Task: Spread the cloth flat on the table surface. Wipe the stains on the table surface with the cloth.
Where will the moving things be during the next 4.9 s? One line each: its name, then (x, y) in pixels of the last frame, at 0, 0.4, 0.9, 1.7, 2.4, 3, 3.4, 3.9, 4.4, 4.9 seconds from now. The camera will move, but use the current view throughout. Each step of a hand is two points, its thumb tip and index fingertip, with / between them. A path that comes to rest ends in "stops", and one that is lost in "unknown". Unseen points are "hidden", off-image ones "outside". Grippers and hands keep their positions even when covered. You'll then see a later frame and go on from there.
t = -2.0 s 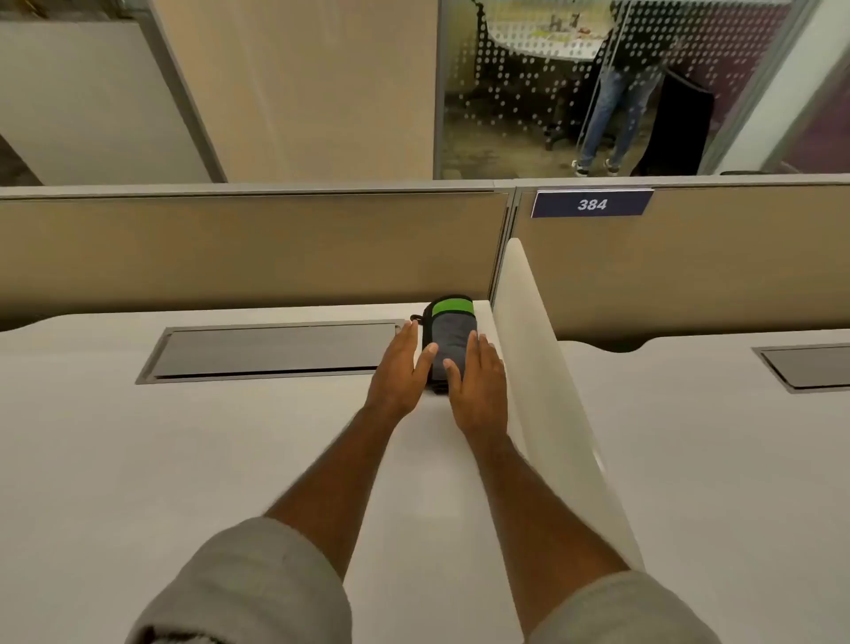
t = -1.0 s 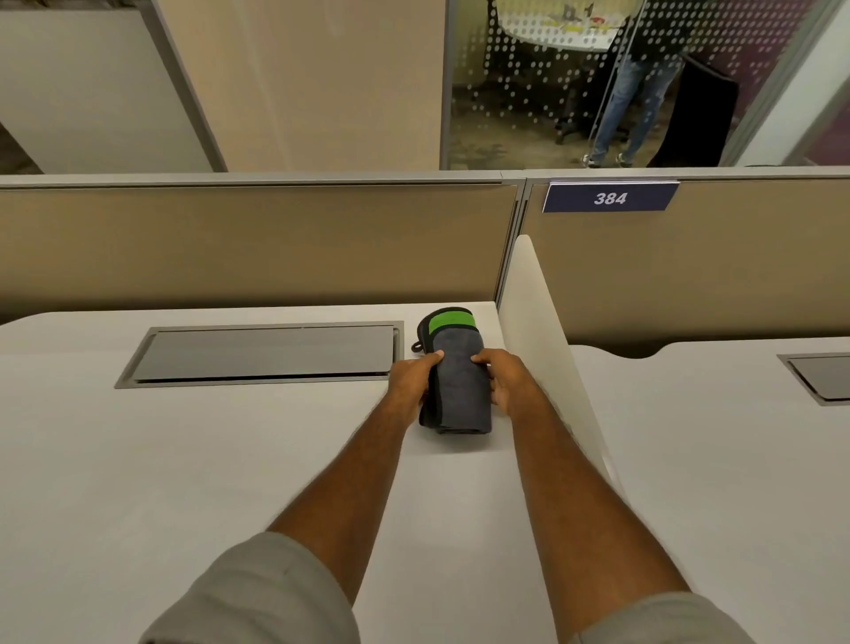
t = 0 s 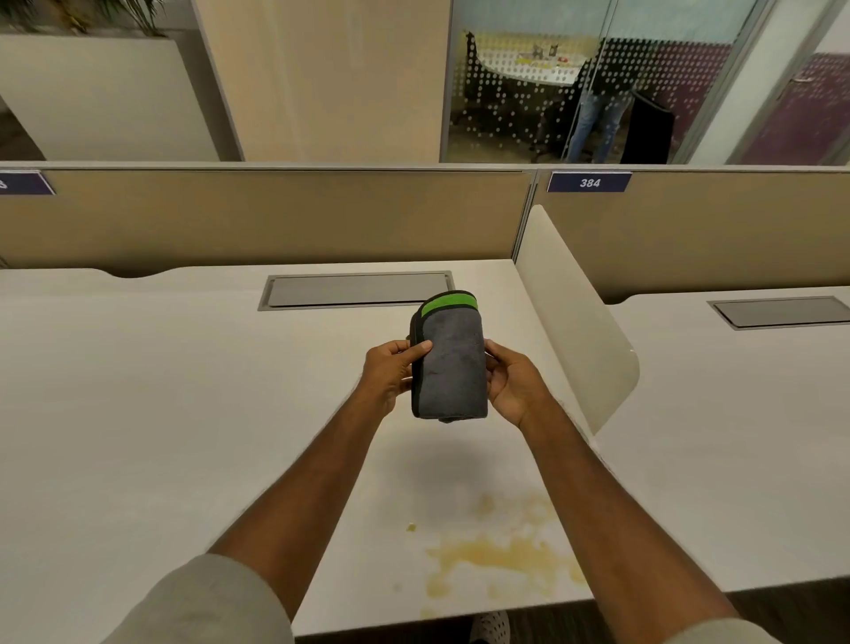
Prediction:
gray and green cloth: (449, 357) (443, 370) (431, 359) (506, 452) (545, 490) (541, 488) (541, 489) (542, 491) (494, 502) (509, 472)
left hand: (430, 345)/(425, 351) (429, 360)/(425, 362) (405, 354)/(393, 359) (456, 437)/(445, 415) (499, 481)/(484, 457) (422, 482)/(398, 446) (402, 498)/(384, 462) (387, 499)/(384, 464) (388, 497)/(372, 457) (373, 509)/(363, 468)
right hand: (481, 345)/(470, 345) (451, 367)/(434, 370) (453, 355)/(452, 354) (539, 449)/(537, 428) (580, 479)/(566, 441) (511, 489)/(508, 449) (500, 492)/(503, 446) (499, 498)/(506, 448) (459, 512)/(448, 474) (468, 471)/(471, 437)

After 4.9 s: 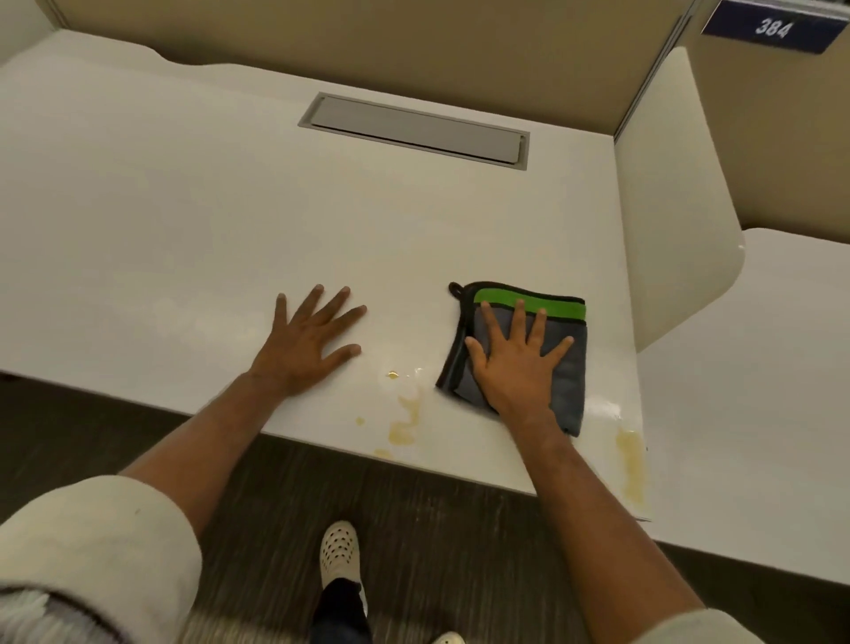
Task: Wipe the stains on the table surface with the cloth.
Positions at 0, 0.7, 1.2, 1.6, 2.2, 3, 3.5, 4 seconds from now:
gray and green cloth: (519, 357) (474, 355) (523, 355) (482, 410) (455, 396) (458, 377) (464, 397) (440, 393)
left hand: (356, 344)/(359, 304) (353, 339)/(341, 290) (350, 336)/(342, 293) (347, 335)/(340, 292) (339, 329)/(338, 296) (331, 330)/(337, 298) stops
right hand: (471, 341)/(488, 310) (413, 356)/(433, 309) (468, 343)/(484, 305) (436, 424)/(437, 373) (399, 414)/(398, 364) (407, 404)/(397, 359) (414, 422)/(403, 377) (385, 405)/(390, 353)

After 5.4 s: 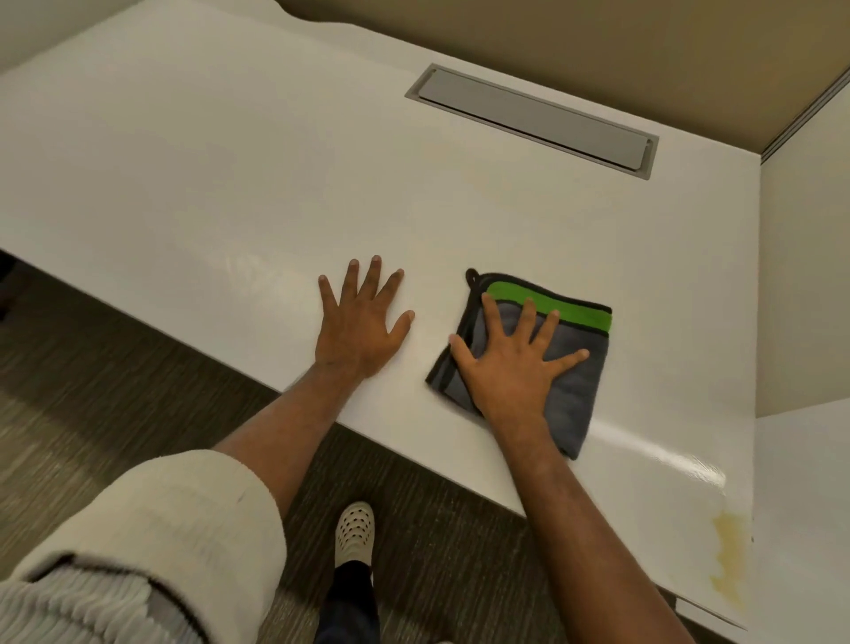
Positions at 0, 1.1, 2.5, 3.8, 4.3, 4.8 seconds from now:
gray and green cloth: (526, 361) (536, 405) (547, 378) (489, 377) (559, 363) (597, 432)
right hand: (452, 336)/(492, 298) (465, 390)/(491, 341) (479, 367)/(495, 325) (424, 356)/(451, 318) (497, 329)/(530, 299) (533, 391)/(565, 360)

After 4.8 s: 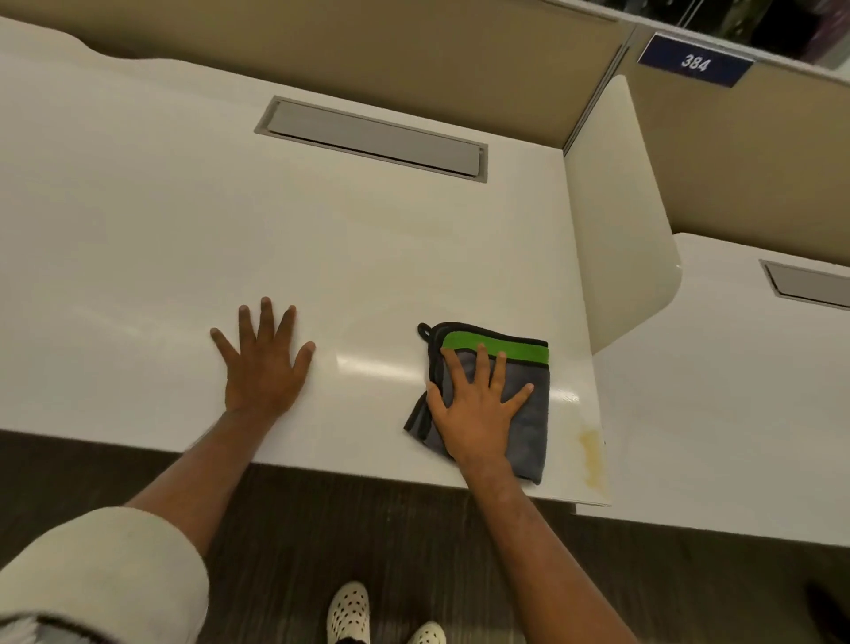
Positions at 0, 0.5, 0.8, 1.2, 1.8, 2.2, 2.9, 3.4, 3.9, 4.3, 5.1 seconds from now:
gray and green cloth: (486, 400) (513, 412) (517, 383) (528, 417) (563, 407) (552, 441) (560, 434) (530, 425) (533, 375) (546, 436) (523, 423)
left hand: (305, 350)/(286, 320) (432, 372)/(427, 330) (441, 372)/(433, 334) stops
right hand: (431, 383)/(451, 349) (461, 397)/(477, 361) (466, 366)/(483, 335) (486, 403)/(500, 362) (510, 392)/(531, 353) (503, 441)/(515, 391) (519, 433)/(524, 388) (486, 425)/(493, 380) (493, 368)/(502, 333) (504, 435)/(506, 388) (476, 423)/(489, 377)

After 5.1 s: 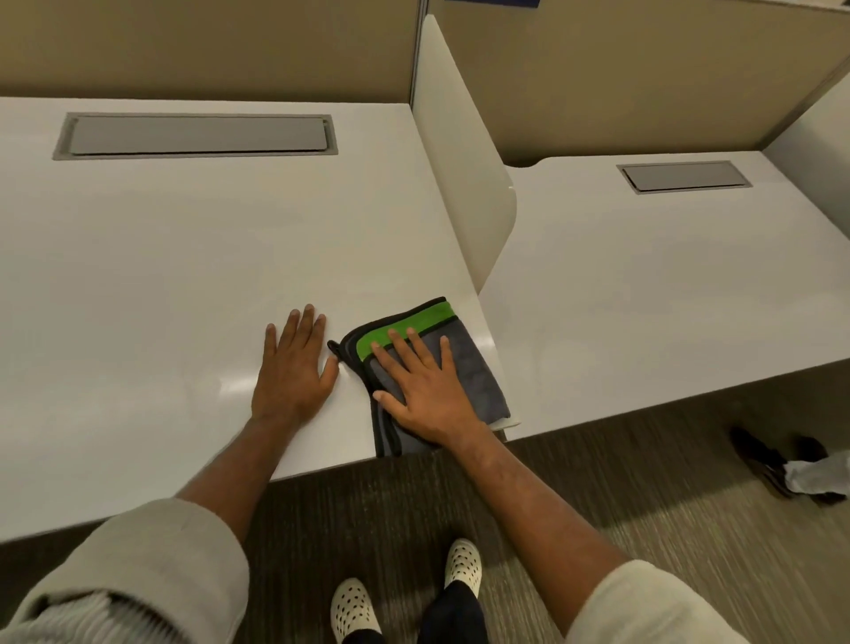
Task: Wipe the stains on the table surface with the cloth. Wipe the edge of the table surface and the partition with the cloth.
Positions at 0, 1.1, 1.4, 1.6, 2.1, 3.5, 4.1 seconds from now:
gray and green cloth: (424, 376) (435, 339) (502, 292) (511, 292) (581, 293) (520, 340) (483, 345)
left hand: (333, 354)/(318, 315) (333, 354)/(319, 316) (333, 354)/(319, 315) (334, 354)/(320, 315) (400, 340)/(377, 302) (476, 345)/(472, 307) (472, 345)/(471, 307)
right hand: (377, 390)/(380, 343) (467, 311)/(451, 326) (575, 284)/(528, 276) (547, 282)/(530, 277) (632, 276)/(615, 267) (564, 342)/(514, 327) (476, 345)/(495, 308)

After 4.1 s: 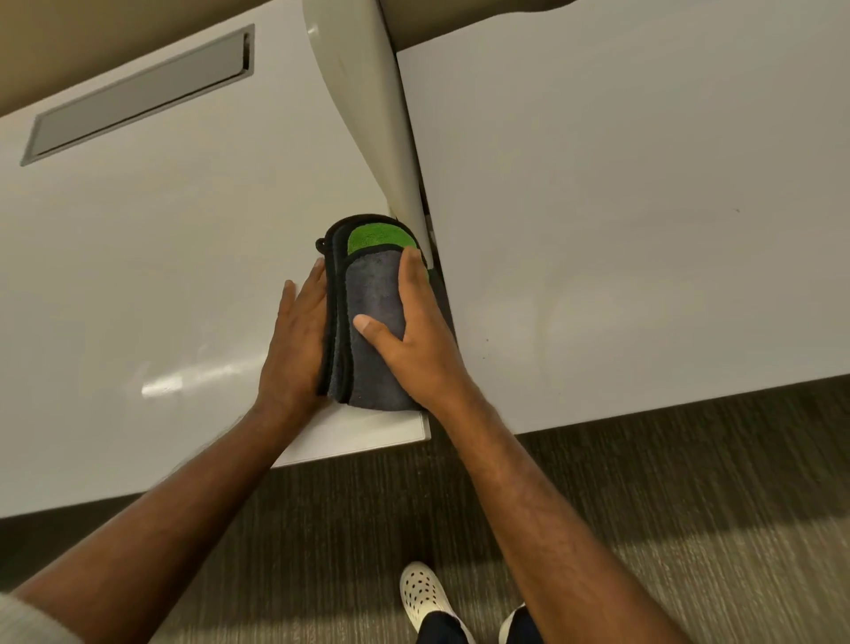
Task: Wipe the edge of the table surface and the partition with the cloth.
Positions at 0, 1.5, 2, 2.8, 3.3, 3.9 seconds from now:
gray and green cloth: (380, 313) (397, 351) (391, 325) (389, 346) (387, 350) (391, 345)
left hand: (363, 315)/(347, 258) (346, 306)/(346, 262) stops
right hand: (358, 317)/(409, 252) (414, 340)/(407, 312) (397, 314)/(416, 264) (398, 337)/(417, 283) (397, 343)/(416, 288) (399, 335)/(413, 284)

